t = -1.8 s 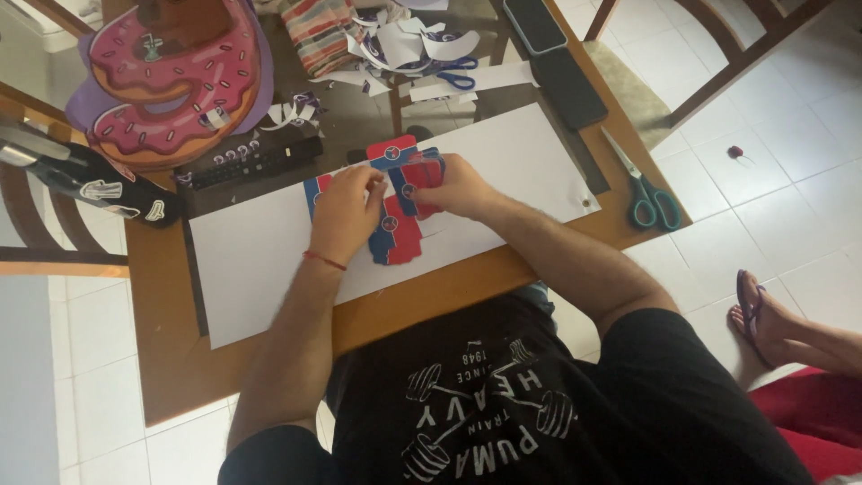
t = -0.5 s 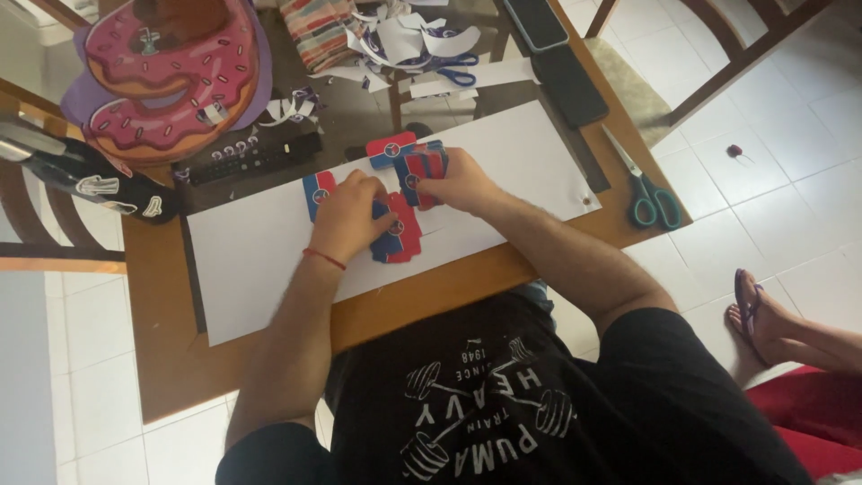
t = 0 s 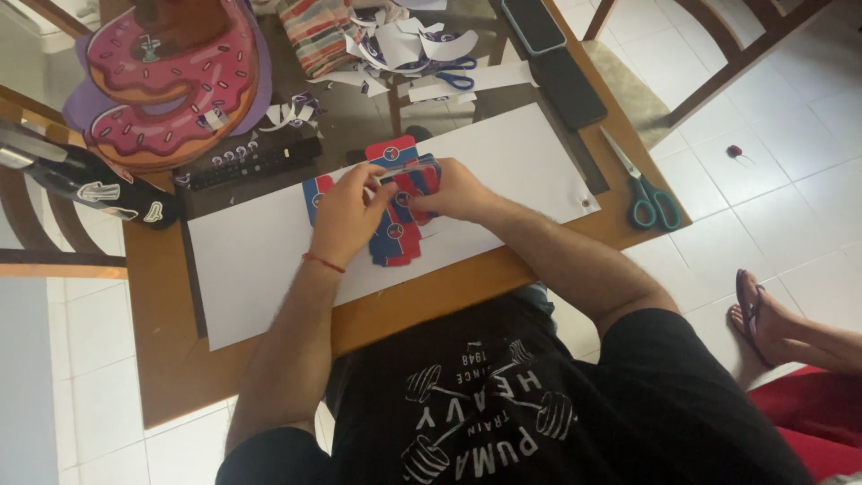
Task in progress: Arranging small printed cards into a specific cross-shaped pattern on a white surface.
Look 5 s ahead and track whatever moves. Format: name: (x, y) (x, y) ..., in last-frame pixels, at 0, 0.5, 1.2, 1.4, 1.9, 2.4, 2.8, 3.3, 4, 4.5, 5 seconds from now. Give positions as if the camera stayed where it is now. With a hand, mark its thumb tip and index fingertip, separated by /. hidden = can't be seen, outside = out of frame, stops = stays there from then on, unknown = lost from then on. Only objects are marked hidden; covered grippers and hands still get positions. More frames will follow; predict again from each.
red and blue card: hidden (381, 187) (394, 227) (393, 230) (393, 230) hidden hidden hidden hidden hidden hidden
left hand: (397, 184)/(384, 176) (385, 186)/(373, 174) (399, 226)/(383, 204) (394, 203)/(383, 192) (398, 195)/(385, 173) (388, 210)/(387, 197) (387, 212)/(385, 194) (403, 194)/(388, 172) (392, 221)/(384, 205) (382, 178)/(379, 170) (385, 184)/(370, 169)
right hand: (401, 206)/(410, 194) (399, 199)/(409, 193) (409, 195)/(412, 184) (406, 199)/(409, 186) (402, 213)/(408, 199) (408, 187)/(409, 182) (407, 194)/(409, 185) (397, 210)/(406, 201) (410, 188)/(409, 174) (401, 203)/(409, 193) (400, 210)/(412, 202)

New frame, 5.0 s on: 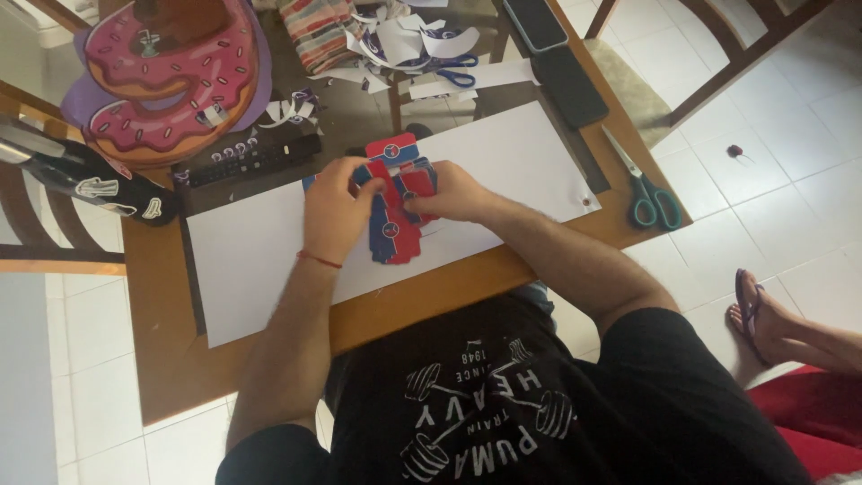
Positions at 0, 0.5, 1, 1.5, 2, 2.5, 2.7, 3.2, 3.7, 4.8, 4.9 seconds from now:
red and blue card: (381, 181) (390, 225) (393, 230) (393, 230) (393, 230) hidden hidden hidden hidden hidden hidden
red and blue card: hidden hidden hidden hidden (375, 198) (392, 227) (392, 227) (392, 227) hidden hidden hidden
red and blue card: hidden hidden hidden hidden hidden hidden hidden (382, 181) (393, 223) stops
red and blue card: hidden hidden hidden hidden hidden hidden hidden hidden hidden (375, 181) (358, 167)
left hand: (385, 181)/(370, 165) (395, 214)/(383, 197) (393, 210)/(381, 190) (401, 191)/(390, 176) (382, 189)/(372, 178) (398, 215)/(385, 195) (381, 175)/(381, 171) (383, 173)/(367, 166) (394, 215)/(388, 201) (379, 174)/(367, 162) (346, 155)/(337, 148)
right hand: (401, 207)/(412, 199) (408, 185)/(409, 179) (408, 194)/(409, 180) (398, 206)/(403, 194) (407, 188)/(407, 181) (403, 195)/(405, 184) (396, 198)/(402, 185) (396, 203)/(399, 194) (409, 177)/(408, 175) (397, 202)/(402, 193) (399, 197)/(403, 190)

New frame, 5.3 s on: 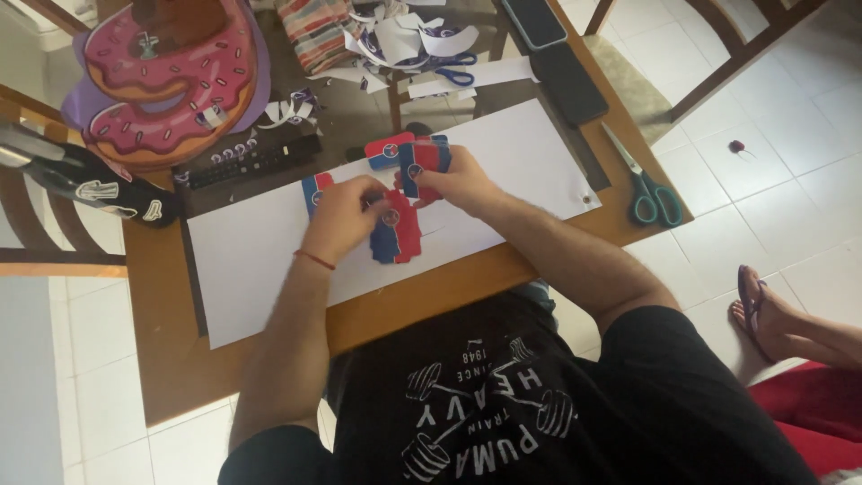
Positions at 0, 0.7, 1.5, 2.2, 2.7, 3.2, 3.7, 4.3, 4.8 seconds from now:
stack of red and blue cards: (426, 163) (414, 177) (423, 168) (420, 170) (415, 182) (418, 178) (422, 166) (415, 180) (417, 180)
red and blue card: hidden hidden (368, 184) (394, 227) (394, 227) (394, 227) hidden hidden hidden
red and blue card: hidden hidden hidden hidden hidden (351, 162) (396, 225) stops
left hand: (391, 204)/(388, 193) (382, 170)/(378, 165) (364, 171)/(358, 161) (392, 201)/(386, 191) (398, 188)/(384, 163) (339, 153)/(328, 149) (398, 216)/(388, 200) (401, 191)/(383, 163) (346, 158)/(340, 154)
right hand: (407, 179)/(405, 171) (405, 196)/(402, 183) (406, 182)/(409, 174) (408, 187)/(405, 175) (401, 210)/(403, 199) (404, 194)/(405, 185) (413, 186)/(408, 174) (400, 207)/(405, 195) (401, 199)/(405, 191)

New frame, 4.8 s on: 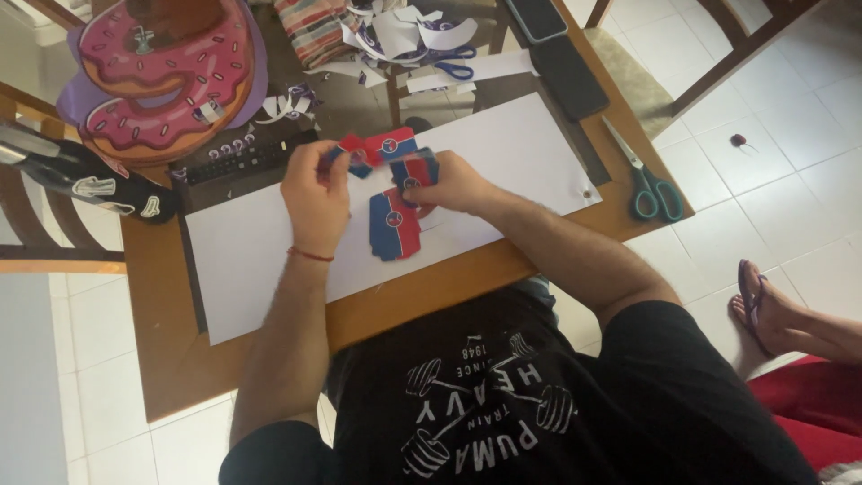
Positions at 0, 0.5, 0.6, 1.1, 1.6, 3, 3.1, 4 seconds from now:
red and blue card: (353, 158) (394, 220) (394, 218) (393, 219) (393, 219) hidden hidden hidden
red and blue card: hidden hidden hidden hidden (352, 159) (390, 222) (390, 222) hidden
left hand: (344, 153)/(338, 149) (394, 213)/(385, 195) (394, 212)/(384, 194) (397, 182)/(383, 161) (353, 153)/(341, 149) (405, 186)/(388, 164) (404, 187)/(388, 166) (390, 215)/(376, 194)
right hand: (400, 195)/(404, 186) (408, 180)/(404, 169) (411, 181)/(408, 169) (397, 201)/(399, 188) (398, 200)/(400, 189) (402, 204)/(406, 197) (402, 204)/(405, 199) (412, 180)/(405, 167)

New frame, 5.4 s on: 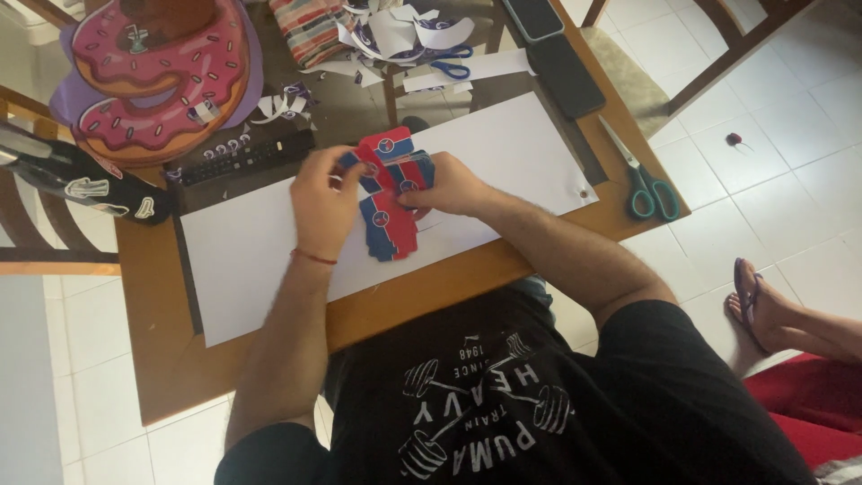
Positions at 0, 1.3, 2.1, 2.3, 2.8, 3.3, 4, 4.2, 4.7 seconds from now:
stack of red and blue cards: (412, 175) (410, 171) (417, 161) (419, 159) (412, 169) (412, 176) (418, 162) (415, 166) (411, 174)
red and blue card: (368, 170) (392, 223) (392, 223) hidden hidden hidden hidden hidden hidden
red and blue card: hidden hidden (367, 192) (392, 222) (391, 226) (391, 226) hidden hidden hidden
left hand: (363, 166)/(355, 151) (386, 172)/(375, 166) (373, 183)/(362, 170) (393, 218)/(382, 199) (385, 194)/(378, 185) (394, 183)/(378, 171) (396, 221)/(379, 197) (386, 199)/(377, 186) (388, 177)/(370, 156)
right hand: (396, 199)/(398, 188) (397, 195)/(399, 184) (400, 184)/(402, 174) (403, 180)/(403, 170) (402, 190)/(400, 181) (395, 202)/(397, 192) (399, 180)/(401, 171) (401, 186)/(403, 174) (390, 203)/(399, 194)

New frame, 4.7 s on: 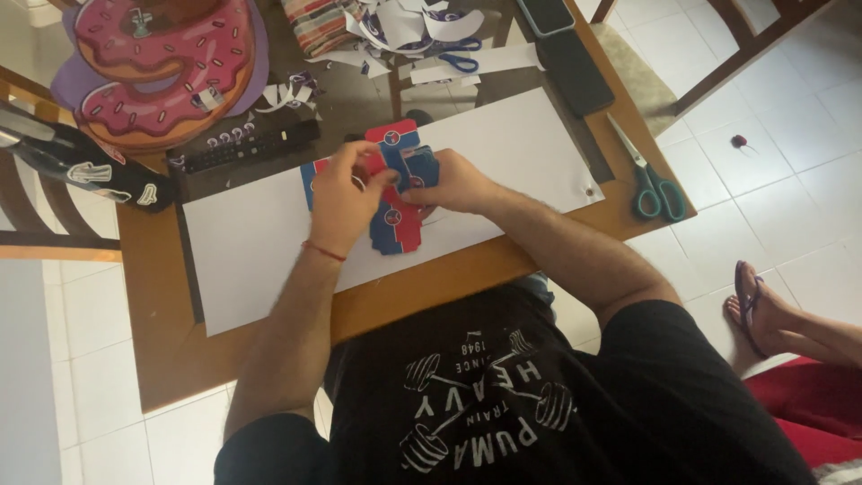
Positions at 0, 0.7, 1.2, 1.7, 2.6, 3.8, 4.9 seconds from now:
red and blue card: (384, 168) (395, 218) (396, 221) (396, 221) hidden hidden hidden
red and blue card: hidden hidden hidden (361, 152) (393, 221) hidden hidden
left hand: (394, 171)/(377, 148) (399, 221)/(385, 194) (406, 175)/(389, 161) (345, 147)/(342, 142) (393, 202)/(382, 188) (390, 215)/(393, 190) (359, 151)/(352, 144)
right hand: (395, 197)/(404, 188) (407, 176)/(411, 171) (398, 192)/(403, 182) (399, 192)/(403, 182) (408, 183)/(411, 175) (404, 172)/(405, 166) (397, 201)/(401, 189)

